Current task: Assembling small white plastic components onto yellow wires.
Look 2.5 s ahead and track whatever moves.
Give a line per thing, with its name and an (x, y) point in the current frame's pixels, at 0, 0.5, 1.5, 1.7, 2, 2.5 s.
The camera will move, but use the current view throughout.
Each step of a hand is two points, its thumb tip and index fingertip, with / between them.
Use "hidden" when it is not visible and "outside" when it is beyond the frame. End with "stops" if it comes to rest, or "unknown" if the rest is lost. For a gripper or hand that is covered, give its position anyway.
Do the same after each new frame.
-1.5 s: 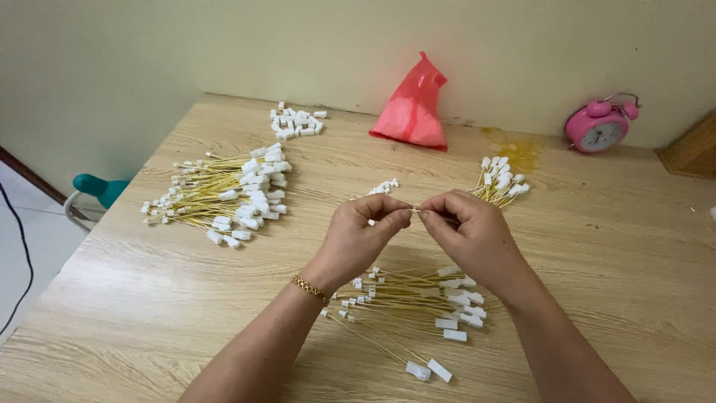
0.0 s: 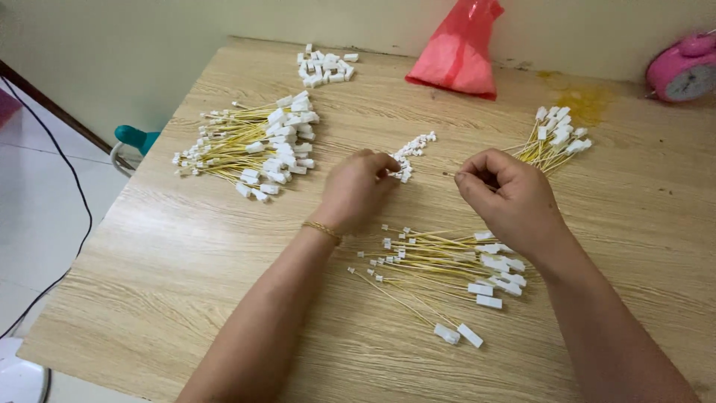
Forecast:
yellow wire with metal tip: (456, 175) (453, 181) (484, 188) (486, 186) (484, 188) (475, 190)
left hand: (391, 181)/(395, 170) (405, 182)/(402, 178) (430, 176)/(441, 176) (430, 175)/(440, 176) (433, 177)/(443, 177) (437, 180)/(443, 181)

